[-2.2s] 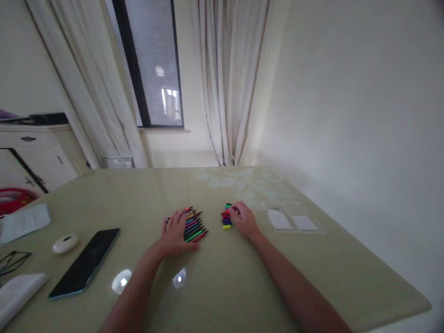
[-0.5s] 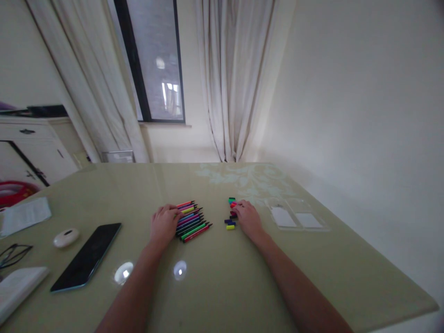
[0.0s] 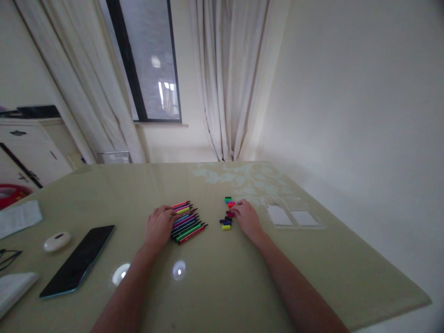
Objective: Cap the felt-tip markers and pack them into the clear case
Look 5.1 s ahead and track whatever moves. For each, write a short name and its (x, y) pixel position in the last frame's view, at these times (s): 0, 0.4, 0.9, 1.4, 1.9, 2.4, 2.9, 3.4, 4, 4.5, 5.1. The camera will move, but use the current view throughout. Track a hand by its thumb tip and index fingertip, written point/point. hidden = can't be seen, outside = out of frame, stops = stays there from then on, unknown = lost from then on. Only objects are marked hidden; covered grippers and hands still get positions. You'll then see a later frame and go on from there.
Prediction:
brown marker: hidden (186, 209) (197, 210) (201, 206) (208, 209) (210, 214) (220, 240) stops
red marker: (193, 234) (193, 234) (193, 234) (193, 234) (193, 234) (193, 234) (201, 228) (198, 220) (201, 215) (204, 217) (210, 220)
brown marker cap: hidden (232, 213) (237, 212) (231, 202) (224, 207) (223, 211) (233, 235) stops
red marker cap: hidden hidden hidden hidden hidden hidden (234, 208) (234, 208) (227, 206) (222, 211) (221, 216)
left hand: (176, 214)/(177, 216) (176, 211)/(177, 213) (188, 209)/(192, 207) (196, 209)/(196, 206) (200, 212)/(199, 208) (205, 216)/(206, 214) (196, 230)/(192, 232) (200, 222)/(198, 225) (202, 215)/(203, 214) (205, 217)/(206, 218) (209, 220)/(209, 222)
right hand: (232, 209)/(229, 212) (234, 210)/(232, 214) (239, 210)/(236, 213) (234, 203)/(229, 201) (227, 208)/(223, 207) (225, 211)/(222, 211) (234, 237)/(233, 235) (239, 205)/(234, 205) (230, 209)/(229, 207) (226, 213)/(223, 211) (223, 216)/(221, 214)

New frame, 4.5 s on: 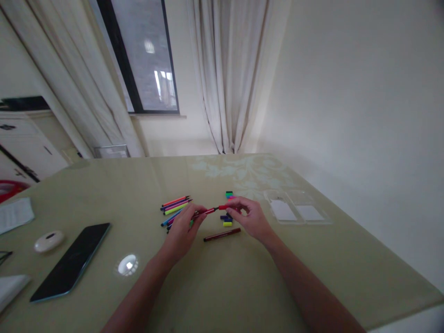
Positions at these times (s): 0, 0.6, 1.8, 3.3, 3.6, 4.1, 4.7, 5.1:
brown marker: (220, 236) (220, 236) (220, 236) (230, 233) (227, 237) (217, 249) stops
red marker: (204, 214) (210, 216) (215, 222) (228, 240) (227, 242) (222, 254) stops
green marker: (191, 226) (191, 226) (191, 226) (191, 226) (191, 226) (193, 222) (197, 223) (202, 222)
brown marker cap: (236, 230) (236, 230) hidden (237, 230) (235, 234) (235, 243) stops
red marker cap: (223, 207) (222, 212) (225, 221) (236, 238) (237, 238) (240, 248) stops
green marker cap: (229, 194) (229, 194) (229, 194) (229, 194) (229, 194) (229, 194) (227, 200) (224, 209)
left hand: (206, 214)/(207, 215) (209, 217)/(209, 219) (214, 226)/(213, 222) (228, 244)/(233, 233) (227, 245)/(229, 241) (196, 218)/(196, 220) (194, 223)/(193, 223) (200, 223)/(201, 223)
right hand: (227, 209)/(224, 207) (224, 212)/(222, 210) (217, 224)/(214, 222) (239, 195)/(236, 202) (232, 202)/(231, 203) (232, 203)/(229, 193) (225, 204)/(225, 197) (228, 208)/(222, 207)

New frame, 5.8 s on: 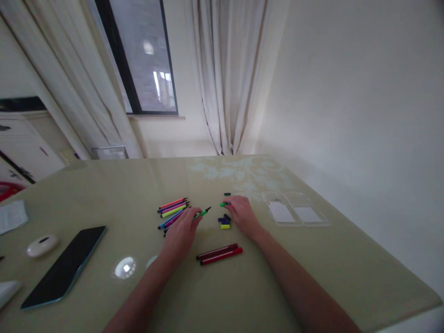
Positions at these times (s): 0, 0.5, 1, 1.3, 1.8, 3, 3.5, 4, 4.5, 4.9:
green marker: (199, 216) (201, 216) (207, 217) (210, 229) (214, 246) (208, 247) stops
black marker: hidden hidden hidden (181, 226) (181, 226) (207, 222) stops
green marker cap: (224, 204) (217, 209) (215, 215) (224, 227) (228, 243) stops
left hand: (200, 216)/(201, 214) (203, 218)/(204, 216) (206, 220)/(206, 222) (211, 228)/(211, 230) (214, 237)/(213, 240) (209, 223)/(209, 223) (209, 223)/(209, 223) (208, 221)/(207, 221) (210, 222)/(209, 222) (211, 223)/(209, 224)
right hand: (225, 206)/(222, 205) (220, 210)/(215, 210) (217, 214)/(212, 215) (231, 198)/(226, 198) (227, 214)/(225, 215) (228, 206)/(227, 202) (227, 206)/(227, 204) (225, 206)/(222, 205) (221, 215)/(222, 212) (217, 220)/(218, 217)

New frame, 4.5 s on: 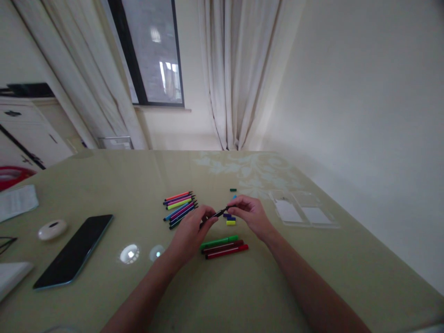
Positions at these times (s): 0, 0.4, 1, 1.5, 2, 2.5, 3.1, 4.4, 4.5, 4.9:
black marker: (214, 216) (213, 217) (220, 235) (214, 238) stops
dark blue marker: (184, 218) (184, 218) (184, 218) (187, 215) (190, 212) (207, 209) (215, 213) (212, 235) stops
black marker cap: (226, 209) (225, 213) (233, 232) stops
dark blue marker cap: hidden hidden hidden hidden (233, 210) (231, 205) (230, 210) (228, 229) stops
left hand: (216, 218)/(215, 218) (217, 218)/(215, 219) (220, 235)/(223, 235) (184, 209)/(186, 211) (184, 212)/(184, 215) (203, 212)/(204, 211) (209, 216)/(211, 216) (186, 207)/(184, 210) (179, 203)/(179, 203) (170, 200)/(173, 199)
right hand: (227, 211)/(228, 208) (224, 216)/(224, 213) (228, 216)/(232, 217) (230, 218)/(232, 216) (230, 214)/(232, 212) (228, 207)/(229, 205) (224, 213)/(225, 210) (225, 215)/(223, 215) stops

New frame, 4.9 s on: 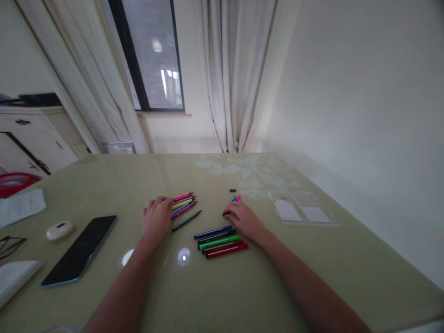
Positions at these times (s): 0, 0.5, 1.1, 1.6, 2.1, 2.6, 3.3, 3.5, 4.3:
purple marker: (182, 199) (183, 200) (183, 204) (181, 205) (204, 205) (212, 207) (215, 222) (219, 226) (213, 227)
purple marker cap: (226, 213) (227, 213) (227, 208) (227, 208) (229, 201) (227, 206) (230, 222) (229, 225) hidden
yellow marker cap: (231, 214) (231, 214) (231, 214) (231, 214) (231, 214) (231, 214) (231, 214) (229, 216) (219, 221)
left hand: (171, 200)/(174, 200) (173, 203)/(175, 203) (176, 204)/(180, 204) (173, 207)/(175, 207) (199, 207)/(201, 205) (206, 210)/(207, 209) (211, 227)/(213, 226) (211, 227)/(211, 227) (184, 208)/(184, 210)
right hand: (225, 215)/(224, 215) (225, 215)/(224, 216) (226, 209)/(224, 209) (225, 210)/(223, 210) (227, 203)/(227, 201) (225, 207)/(223, 204) (229, 208)/(229, 212) (231, 216)/(232, 217) (218, 222)/(215, 223)

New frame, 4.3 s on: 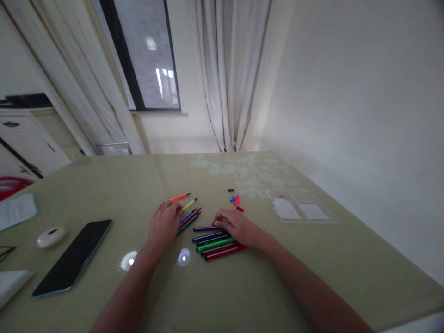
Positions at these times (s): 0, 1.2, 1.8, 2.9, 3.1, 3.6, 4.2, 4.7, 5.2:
yellow marker: (187, 206) (210, 213) (214, 228) stops
magenta marker: (189, 219) hidden hidden (192, 216) (192, 217) (204, 213) (212, 215) (212, 215) (217, 221)
yellow marker cap: (217, 223) (222, 210) (228, 222) stops
magenta marker cap: (240, 209) (240, 209) (240, 209) (231, 203) (228, 203) (227, 204) (224, 211) (224, 211) (227, 218)
left hand: (182, 210)/(182, 212) (206, 213)/(207, 214) (212, 232)/(213, 232) (189, 218)/(188, 219) (188, 219)/(188, 222) (202, 214)/(203, 214) (208, 216)/(209, 218) (209, 215)/(210, 217) (213, 223)/(218, 224)
right hand: (217, 223)/(214, 225) (222, 211)/(223, 210) (239, 202)/(239, 203) (227, 207)/(227, 205) (226, 206)/(224, 204) (225, 207)/(224, 205) (221, 212)/(219, 211) (222, 212)/(220, 211) (241, 197)/(238, 194)

